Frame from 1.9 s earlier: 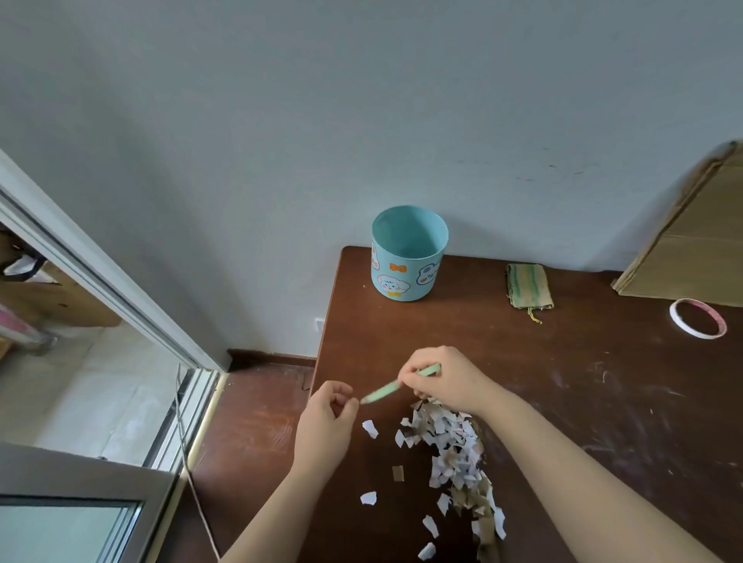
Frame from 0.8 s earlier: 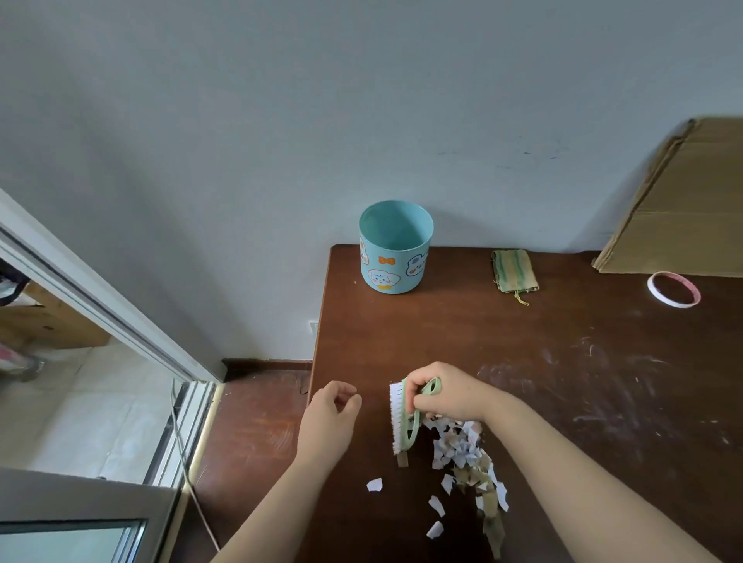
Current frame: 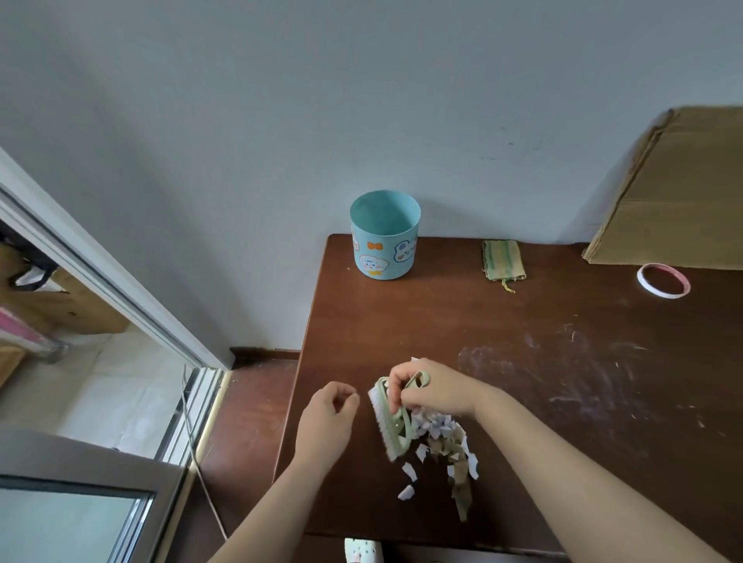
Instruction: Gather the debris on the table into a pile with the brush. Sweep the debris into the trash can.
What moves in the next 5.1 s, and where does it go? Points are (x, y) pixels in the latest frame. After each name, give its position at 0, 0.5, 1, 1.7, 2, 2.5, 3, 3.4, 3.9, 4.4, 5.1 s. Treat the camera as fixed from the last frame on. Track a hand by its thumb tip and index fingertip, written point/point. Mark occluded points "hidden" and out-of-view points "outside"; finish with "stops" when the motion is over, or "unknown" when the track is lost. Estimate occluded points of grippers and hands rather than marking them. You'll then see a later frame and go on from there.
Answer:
light green scrub brush: (392, 417) (430, 461) (428, 329) (438, 290) (442, 300) (453, 316) (466, 348) (493, 361) (497, 402) (520, 427) (513, 470)
teal cartoon trash can: (384, 234) (384, 234) (384, 234) (385, 226) (390, 228) (374, 260) (370, 325) (404, 363) (422, 490) outside outside
pile of paper and cardboard scraps: (442, 434) (426, 399) (431, 423) stops
left hand: (353, 394)/(357, 392) (374, 418)/(378, 418) (390, 360)/(393, 355) (388, 242)/(390, 233) (389, 243)/(389, 244) (380, 281)/(379, 278) (385, 355)/(382, 348) (411, 388)/(407, 383) (425, 498)/(420, 478) outside outside
right hand: (407, 398)/(396, 408) (442, 441)/(430, 454) (439, 329)/(435, 328) (451, 282)/(448, 284) (456, 292)/(452, 294) (452, 310)/(452, 311) (470, 349)/(465, 346) (507, 359)/(500, 355) (519, 400)/(508, 392) (545, 420)/(534, 418) (529, 463)/(519, 465)

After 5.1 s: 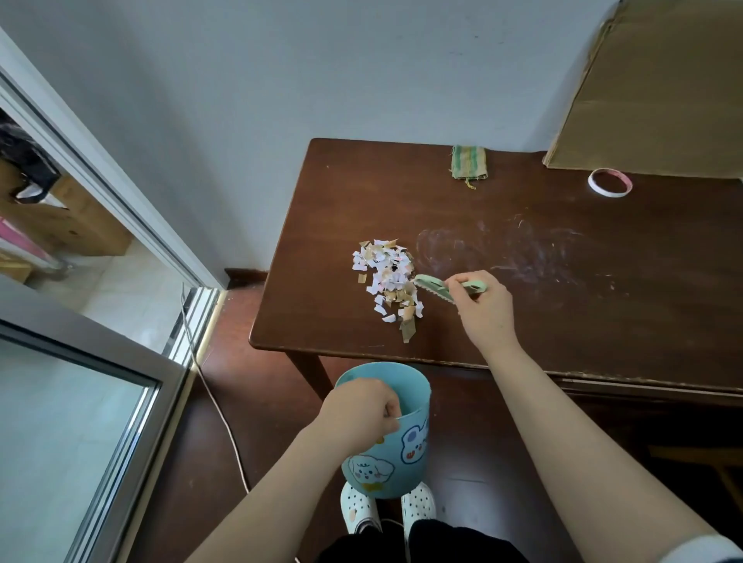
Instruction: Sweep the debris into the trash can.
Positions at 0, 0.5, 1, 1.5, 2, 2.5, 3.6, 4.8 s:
light green scrub brush: (439, 287) (438, 302) (435, 302) (420, 309) (409, 305) (392, 324) (374, 303) (361, 236)
teal cartoon trash can: (389, 431) (385, 425) (368, 420) (345, 415) (346, 414) (347, 414) (330, 402) (319, 395)
pile of paper and cardboard scraps: (389, 276) (389, 276) (389, 275) (384, 274) (379, 274) (380, 274) (376, 260) (355, 287)
left hand: (395, 415)/(392, 423) (390, 410)/(386, 415) (375, 408)/(374, 408) (356, 403)/(361, 394) (357, 401)/(362, 393) (362, 391)/(367, 386) (345, 382)/(356, 378) (347, 366)/(352, 362)
right hand: (452, 281)/(444, 283) (442, 299)/(437, 302) (445, 295)/(444, 308) (424, 305)/(430, 325) (414, 304)/(414, 319) (395, 320)/(391, 330) (384, 298)/(382, 310) (368, 235)/(364, 232)

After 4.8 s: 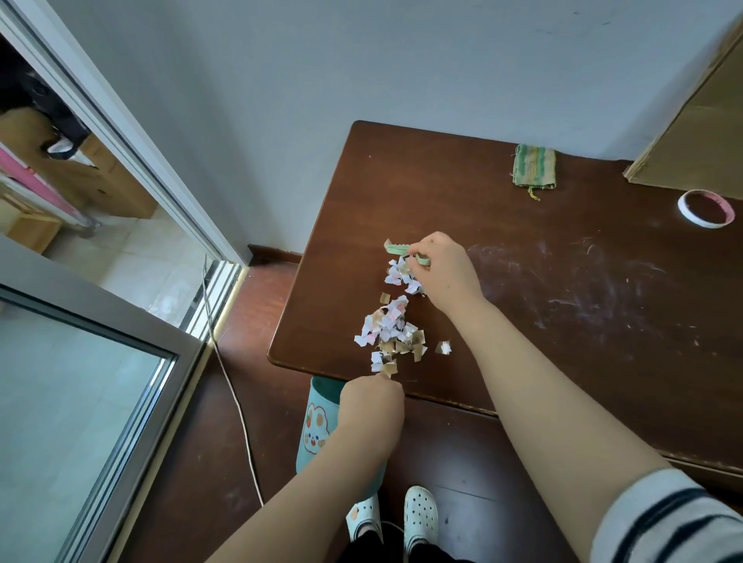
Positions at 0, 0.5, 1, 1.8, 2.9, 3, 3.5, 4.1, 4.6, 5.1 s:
light green scrub brush: (405, 252) (389, 307) (443, 292) (434, 370) (429, 397) (418, 405) (394, 367) (353, 356) (360, 370) (371, 352)
pile of paper and cardboard scraps: (394, 316) (387, 345) (397, 336) (393, 346) (378, 350) (379, 350) (374, 348) (355, 363) (365, 362) (369, 366)
left hand: (374, 403)/(380, 396) (369, 393)/(378, 395) (371, 397)/(380, 393) (367, 432)/(377, 424) (366, 430)/(375, 422) (364, 430)/(373, 420) (364, 431)/(370, 420) (361, 432)/(365, 418) (356, 421)/(363, 414) (359, 419)/(365, 412)
right hand: (414, 253)/(409, 246) (399, 303)/(390, 309) (457, 287)/(449, 295) (431, 343)/(432, 361) (423, 366)/(421, 380) (414, 377)/(411, 391) (407, 364)/(396, 373) (354, 351)/(349, 360) (376, 362)/(365, 365) (384, 359)/(374, 364)

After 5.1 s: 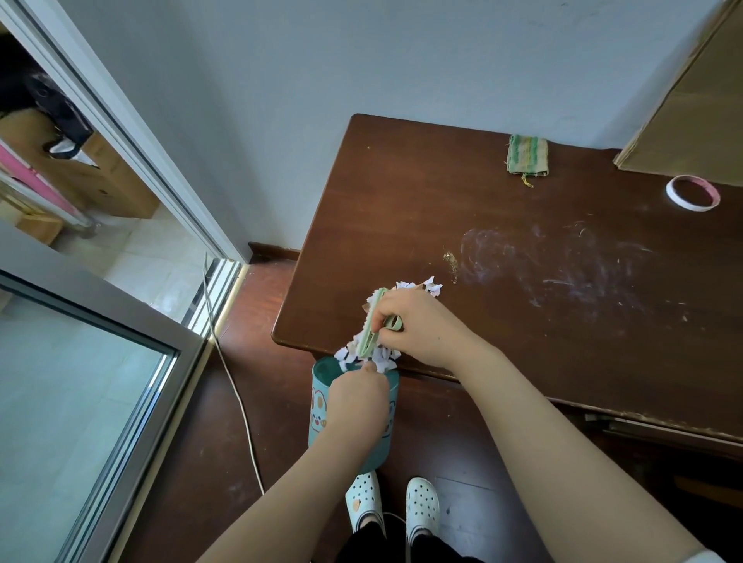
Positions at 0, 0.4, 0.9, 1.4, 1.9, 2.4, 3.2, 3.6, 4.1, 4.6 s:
light green scrub brush: (373, 324) (383, 317) (434, 332) (408, 335) (404, 341) (402, 349) (409, 271) (403, 292) (413, 296) (442, 323)
pile of paper and cardboard scraps: (370, 337) (379, 336) (396, 319) (403, 299) (403, 299) (403, 299) (395, 305) (384, 324) (382, 333) (386, 334)
left hand: (361, 393)/(367, 387) (364, 396)/(370, 387) (369, 392)/(374, 382) (371, 404)/(374, 389) (368, 397)/(372, 384) (369, 397)/(374, 389) (370, 399)/(374, 385) (365, 388)/(369, 374) (368, 399)/(372, 376) (369, 397)/(373, 378)
right hand: (385, 330)/(375, 335) (404, 322)/(392, 325) (441, 322)/(438, 326) (422, 325)/(417, 331) (416, 333)/(407, 336) (420, 349)/(406, 355) (412, 282)/(404, 278) (415, 299)/(407, 300) (421, 305)/(413, 306) (450, 311)/(444, 319)

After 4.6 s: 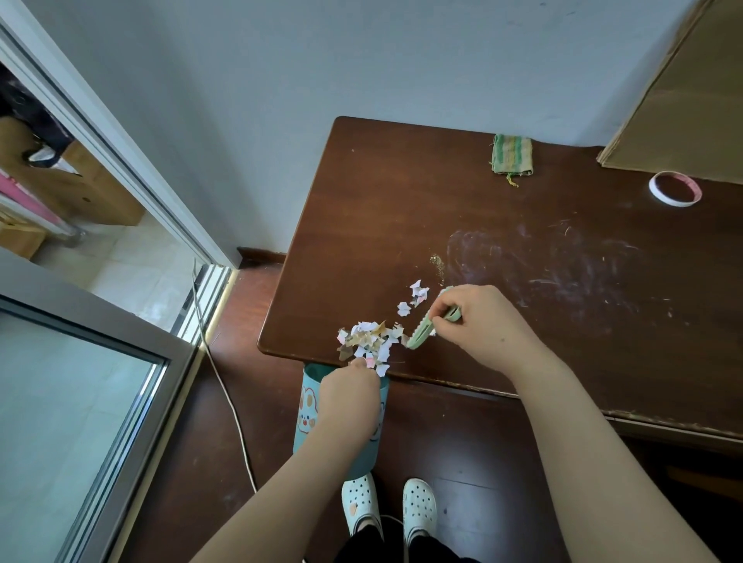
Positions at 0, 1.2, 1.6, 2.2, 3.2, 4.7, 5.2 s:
light green scrub brush: (427, 329) (391, 340) (397, 330) (389, 310) (378, 339) (415, 327) (412, 293)
pile of paper and cardboard scraps: (371, 341) (353, 345) (354, 344) (346, 342) (339, 360) (414, 297) (398, 308)
right hand: (435, 316)/(430, 324) (403, 345)/(393, 351) (406, 340)/(397, 345) (399, 323)/(389, 324) (390, 346)/(380, 349) (409, 307)/(422, 329) (405, 279)/(415, 294)

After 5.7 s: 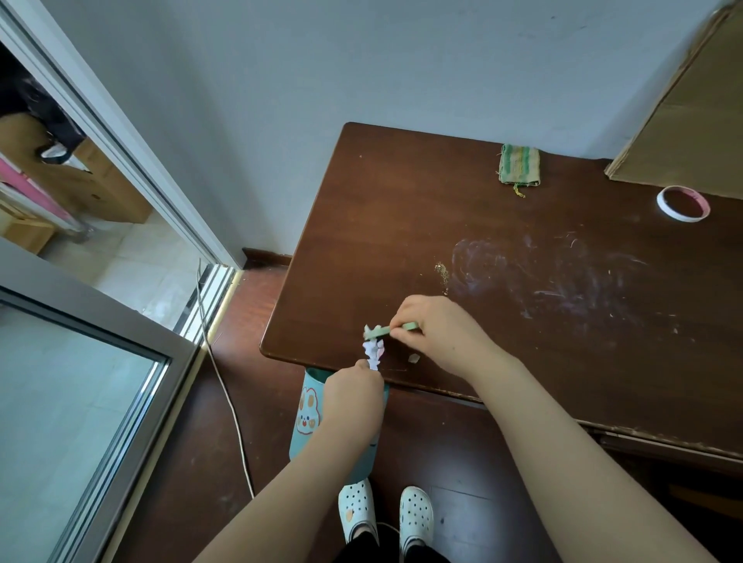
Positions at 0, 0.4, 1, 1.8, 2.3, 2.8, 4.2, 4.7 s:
light green scrub brush: (388, 331) (457, 331) (363, 364) (366, 365) (386, 344) (457, 250) (394, 253) (388, 263)
pile of paper and cardboard scraps: (374, 348) (368, 356) (338, 359) hidden hidden hidden hidden hidden
left hand: (358, 396)/(362, 381) (358, 406)/(360, 379) (356, 395)/(359, 385) (355, 403)/(357, 394) (348, 402)/(356, 400) (355, 396)/(361, 379) stops
right hand: (389, 324)/(385, 329) (457, 305)/(453, 316) (352, 336)/(357, 347) (359, 338)/(358, 349) (384, 314)/(382, 326) (465, 252)/(460, 244) (402, 263)/(393, 259) (382, 285)/(377, 283)

